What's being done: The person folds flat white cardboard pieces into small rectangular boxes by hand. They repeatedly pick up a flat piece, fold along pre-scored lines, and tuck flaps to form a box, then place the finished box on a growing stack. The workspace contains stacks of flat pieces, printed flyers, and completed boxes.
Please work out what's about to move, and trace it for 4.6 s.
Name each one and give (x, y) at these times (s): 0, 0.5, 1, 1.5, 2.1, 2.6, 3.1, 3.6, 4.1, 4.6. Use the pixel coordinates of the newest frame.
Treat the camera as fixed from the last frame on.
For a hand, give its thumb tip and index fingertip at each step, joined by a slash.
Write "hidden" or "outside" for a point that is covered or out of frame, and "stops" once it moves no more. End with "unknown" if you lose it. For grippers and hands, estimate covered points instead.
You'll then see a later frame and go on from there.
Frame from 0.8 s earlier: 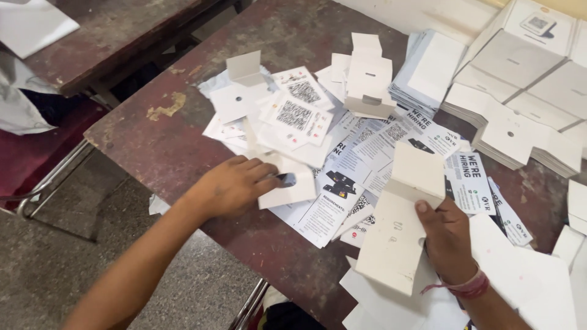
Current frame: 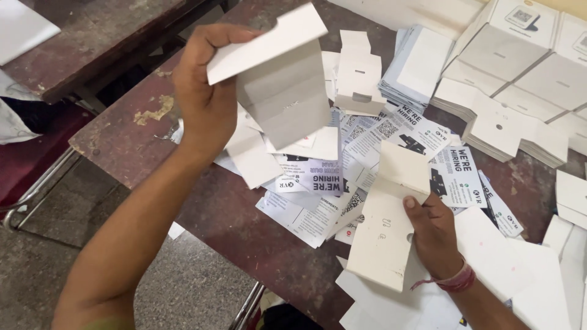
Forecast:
white cardboard insert with handwritten marks: (389, 218) (380, 229) (375, 235) (376, 235) (375, 232) (376, 232) (376, 231) (374, 236) (380, 228) (418, 218)
folded white cardboard with oval cutout: (280, 82) (367, 75) (361, 92) (366, 71) (184, 64) (189, 145) (200, 164) stops
white cardboard insert with round hole: (248, 151) (248, 151) (248, 151) (248, 151) (248, 151) (248, 151) (248, 151) (248, 124) (307, 137) (382, 189)
left hand: (234, 50)/(244, 39) (356, 78)/(362, 71) (325, 105)/(342, 74) (351, 83)/(348, 76) (183, 104)/(182, 99) (175, 191)/(170, 167) (178, 119)/(176, 102) (236, 52)/(236, 47) (312, 36)/(313, 48) (428, 118)/(428, 117)
right hand: (408, 201)/(397, 190) (396, 213)/(385, 204) (390, 216)/(379, 210) (391, 217)/(379, 210) (389, 216)/(378, 208) (389, 214)/(380, 207) (390, 213)/(381, 206) (389, 217)/(379, 210) (408, 220)/(397, 203) (451, 212)/(453, 182)

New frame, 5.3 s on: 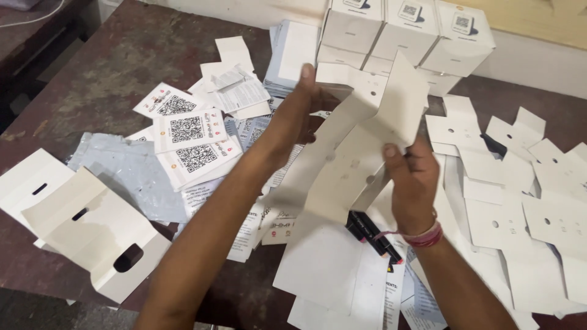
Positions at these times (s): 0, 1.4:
white cardboard insert with handwritten marks: (362, 151) (380, 135)
white cardboard insert with round hole: (323, 142) (339, 188)
left hand: (309, 77)/(341, 100) (368, 132)/(374, 97)
right hand: (389, 147)/(385, 136) (383, 186)/(438, 103)

